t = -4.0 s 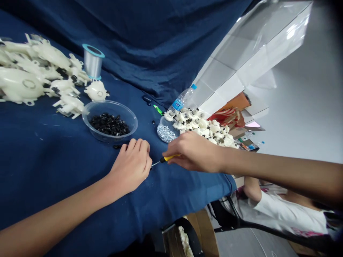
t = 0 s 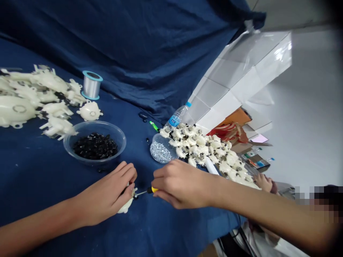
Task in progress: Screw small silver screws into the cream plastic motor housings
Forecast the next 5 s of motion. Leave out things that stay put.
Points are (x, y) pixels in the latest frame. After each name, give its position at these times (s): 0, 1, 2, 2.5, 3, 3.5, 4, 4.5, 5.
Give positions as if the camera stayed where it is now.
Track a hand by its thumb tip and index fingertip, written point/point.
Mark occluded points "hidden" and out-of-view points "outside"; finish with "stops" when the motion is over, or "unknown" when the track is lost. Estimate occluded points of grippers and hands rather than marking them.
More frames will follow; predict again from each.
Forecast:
yellow-handled screwdriver: (153, 189) (153, 189) (153, 188) (146, 196) (150, 186) (152, 189) (153, 189) (148, 190) (150, 192)
cream plastic motor housing: (126, 201) (126, 204) (121, 205) (122, 206) (121, 206) (125, 203) stops
right hand: (157, 194)/(161, 195) (149, 189)/(155, 196) (148, 187)/(156, 193) (151, 200)/(155, 203) (146, 197)/(150, 186) (151, 193)/(155, 199) (156, 199)/(153, 189) (145, 184)/(150, 186) (157, 193)/(153, 196)

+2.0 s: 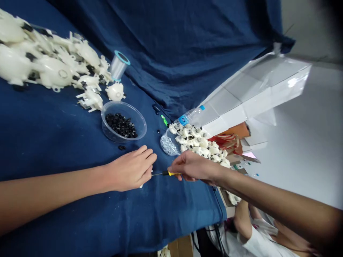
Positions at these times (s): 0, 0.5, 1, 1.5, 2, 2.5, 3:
right hand: (167, 171)/(171, 178) (174, 181)/(173, 184) (167, 178)/(168, 170) (170, 176)/(172, 182) (175, 182)/(172, 173) (165, 168)/(169, 171) (176, 177)/(171, 179)

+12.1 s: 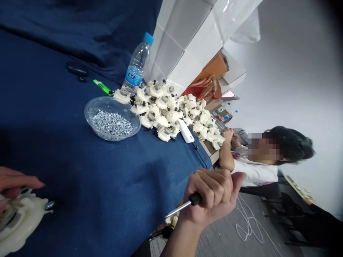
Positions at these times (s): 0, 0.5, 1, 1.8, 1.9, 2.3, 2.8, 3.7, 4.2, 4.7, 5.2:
yellow-handled screwdriver: hidden (193, 200) (110, 184) (11, 187) (13, 186) (27, 183) outside (42, 202) (50, 196) (39, 197) (68, 167)
cream plastic motor housing: hidden hidden outside outside outside outside outside (14, 223) (25, 216) (19, 222) (10, 224)

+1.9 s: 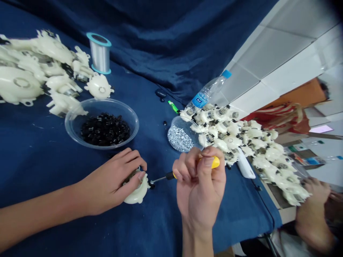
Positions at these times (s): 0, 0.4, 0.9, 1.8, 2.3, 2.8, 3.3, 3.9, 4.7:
yellow-handled screwdriver: (178, 173) (181, 173) (178, 175) (169, 186) (168, 183) (163, 181) (184, 169) (171, 184) (191, 189)
left hand: (146, 171)/(148, 176) (145, 171)/(148, 177) (150, 192)/(145, 183) (140, 205)/(145, 182) (141, 202)/(138, 185) (142, 203)/(138, 183) (140, 208)/(141, 178) (142, 212)/(144, 175) (142, 211)/(149, 188)
right hand: (207, 153)/(205, 159) (211, 153)/(209, 161) (200, 158)/(192, 158) (182, 187)/(169, 186) (164, 188)/(179, 198) (154, 187)/(168, 183) (173, 175)/(183, 192) (147, 188)/(155, 193) (184, 194)/(178, 194)

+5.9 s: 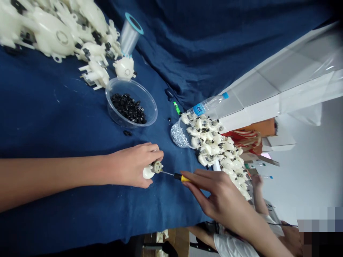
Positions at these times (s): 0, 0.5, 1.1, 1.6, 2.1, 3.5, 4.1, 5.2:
yellow-handled screwdriver: (185, 178) (178, 174) (181, 177) (181, 178) (182, 176) (178, 173) (177, 174) (184, 179)
right hand: (187, 181)/(181, 183) (186, 179)/(180, 176) (176, 176)/(182, 178) (190, 189)/(180, 176) (180, 172)/(184, 185) (183, 180)/(176, 173) (179, 177)/(176, 180) (179, 172)/(191, 188)

